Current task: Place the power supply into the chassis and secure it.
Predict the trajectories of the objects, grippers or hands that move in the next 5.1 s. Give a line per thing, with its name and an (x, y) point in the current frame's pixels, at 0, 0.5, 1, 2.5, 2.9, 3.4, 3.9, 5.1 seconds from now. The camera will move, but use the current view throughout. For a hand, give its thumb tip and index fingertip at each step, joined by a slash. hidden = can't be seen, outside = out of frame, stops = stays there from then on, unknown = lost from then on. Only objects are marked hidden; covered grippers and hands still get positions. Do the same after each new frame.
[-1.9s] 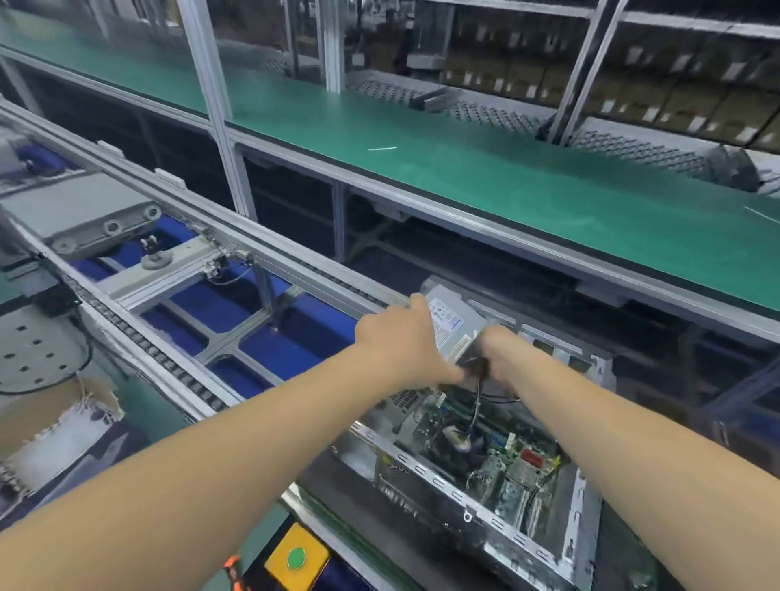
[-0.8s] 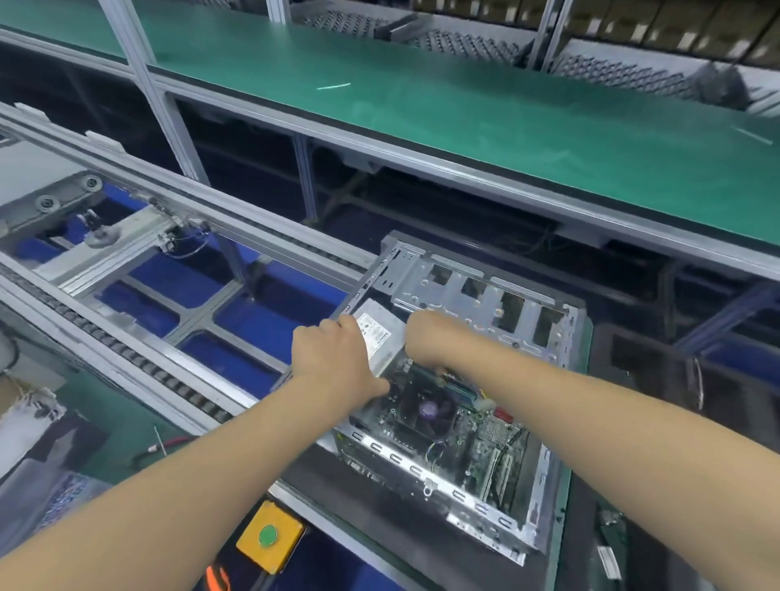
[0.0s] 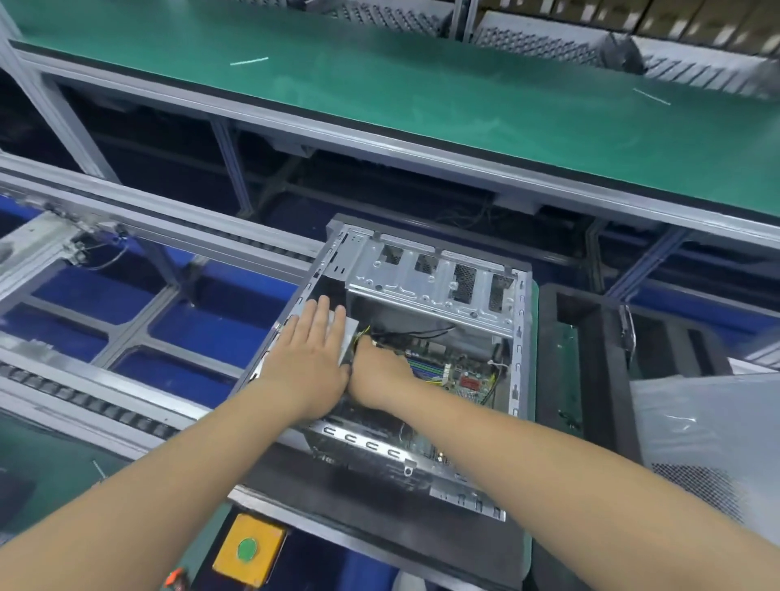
silver power supply unit: (341, 344) (345, 341) (351, 332) (319, 339) (324, 339) (323, 336) (327, 335) (320, 370)
left hand: (348, 356)/(336, 301) (346, 352)/(333, 300) (347, 346)/(332, 294) (297, 383)/(305, 333) (306, 371)/(315, 321) (306, 370)/(299, 308) (308, 369)/(311, 317) (358, 342)/(335, 324)
right hand: (355, 375)/(364, 349) (361, 344)/(361, 353) (369, 322)/(367, 335) (336, 289)/(350, 320) (333, 296)/(357, 311) (324, 313)/(337, 333) (333, 302)/(348, 317) (411, 321)/(402, 312)

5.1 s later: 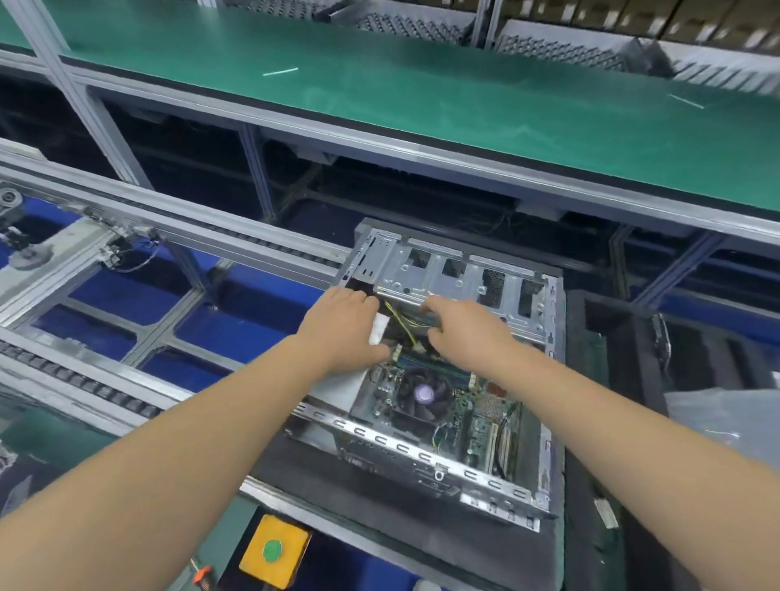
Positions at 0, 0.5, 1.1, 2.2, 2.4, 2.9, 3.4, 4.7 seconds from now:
silver power supply unit: (350, 372) (347, 378) (346, 346) (337, 357) (338, 353) (346, 340) (345, 338) (319, 383)
left hand: (388, 345)/(364, 327) (385, 342)/(374, 304) (359, 380)/(333, 329) (313, 385)/(316, 355) (315, 379)/(319, 354) (318, 374)/(336, 334) (360, 382)/(341, 326) (304, 331)/(320, 320)
right hand: (440, 324)/(430, 315) (387, 367)/(388, 363) (350, 319)/(353, 340) (334, 337)/(379, 336) (335, 333)/(364, 348) (349, 348)/(354, 349) (348, 317)/(375, 331) (333, 338)/(337, 358)

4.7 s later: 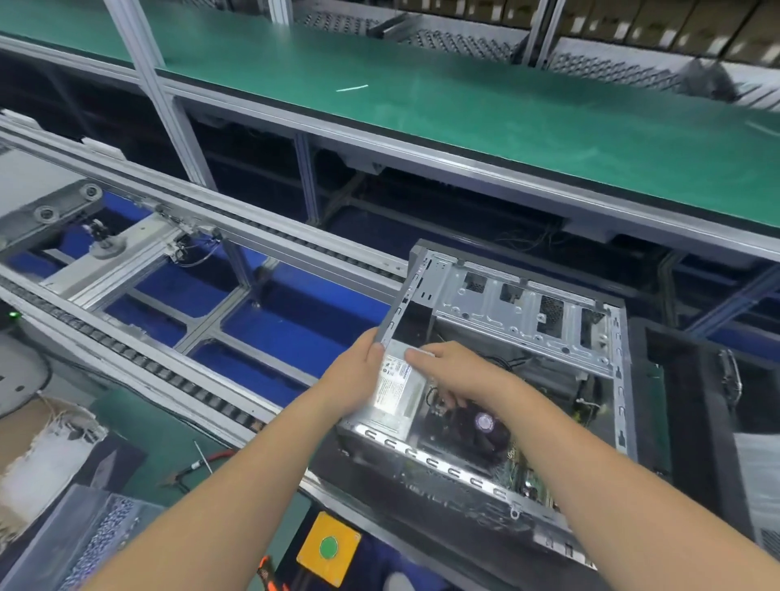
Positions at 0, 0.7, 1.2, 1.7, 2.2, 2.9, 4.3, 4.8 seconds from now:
left hand: (378, 339)/(391, 329) (374, 436)/(390, 380) (375, 433)/(387, 378) (375, 436)/(386, 382) (297, 437)/(307, 388) outside (280, 465)/(314, 486) (724, 497)/(735, 511)
right hand: (408, 348)/(407, 368) (412, 350)/(418, 362) (413, 351)/(419, 370) (411, 350)/(415, 368) (344, 330)/(346, 327) outside (278, 581)/(311, 523) outside

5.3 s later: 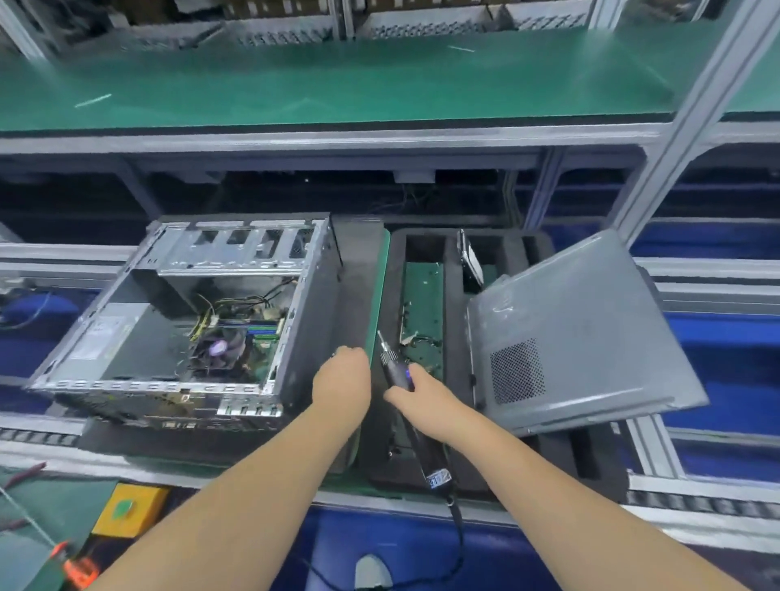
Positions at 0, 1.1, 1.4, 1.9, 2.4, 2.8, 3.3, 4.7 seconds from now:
black electric screwdriver: (417, 420) (423, 389) (422, 387) (344, 401) (113, 525) (14, 590) (3, 566) (33, 540)
small silver screw: hidden (366, 302) (358, 291) (281, 299) (98, 394) (56, 446) (2, 435) (40, 413)
left hand: (345, 379)/(353, 368) (361, 296)/(374, 294) (355, 288)/(365, 290) (280, 288)/(284, 278) (104, 380)/(112, 383) (57, 431)/(66, 434) outside/(25, 420) (93, 373)/(112, 339)
right hand: (387, 389)/(397, 375) (388, 358)/(398, 348) (384, 357)/(401, 361) (300, 370)/(319, 370) (43, 559)/(85, 470) outside/(17, 528) outside/(36, 489) outside/(67, 467)

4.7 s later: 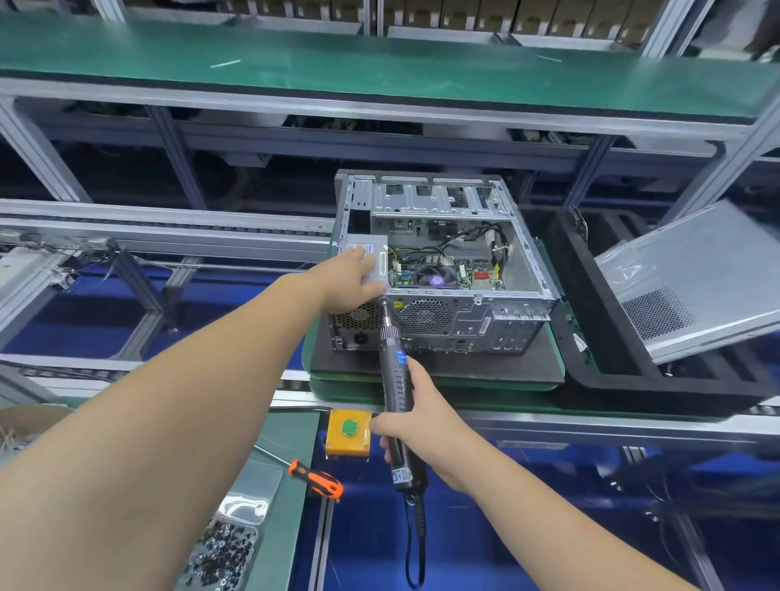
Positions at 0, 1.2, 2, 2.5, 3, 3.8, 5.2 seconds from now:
left hand: (382, 281)/(370, 260) (389, 241)/(366, 231) (388, 249)/(367, 242) (388, 247)/(369, 243) (389, 247)/(369, 248) (339, 226)/(348, 216) (334, 282)/(346, 279)
right hand: (369, 428)/(390, 354) (366, 418)/(388, 347) (370, 413)/(396, 343) (370, 412)/(394, 342) (364, 410)/(390, 341) (368, 393)/(385, 344) (384, 409)/(389, 356)

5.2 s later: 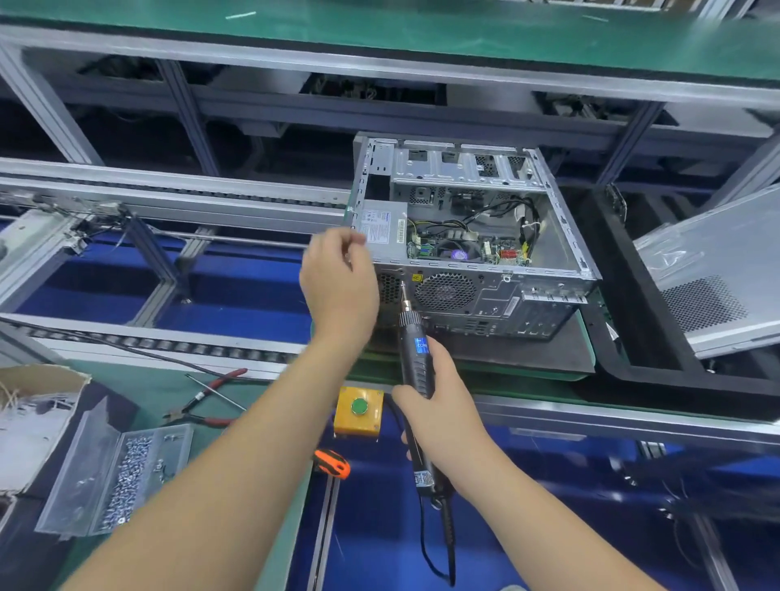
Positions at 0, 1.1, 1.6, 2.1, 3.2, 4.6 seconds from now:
silver power supply unit: (383, 234) (384, 245) (382, 244) (377, 252) (384, 258) (385, 260)
black electric screwdriver: (419, 396) (432, 401) (455, 400) (464, 409) (458, 427) (427, 414)
small silver screw: (402, 283) (409, 289) (421, 296) (429, 304) (417, 320) (405, 293)
left hand: (349, 247)/(363, 244) (412, 215)/(380, 214) (418, 217)/(393, 214) (417, 218)/(385, 225) (416, 217)/(395, 221) (407, 214)/(385, 236)
right hand: (399, 389)/(407, 331) (409, 397)/(418, 338) (435, 400)/(438, 342) (448, 414)/(446, 354) (442, 439)/(435, 374) (396, 440)/(417, 338)

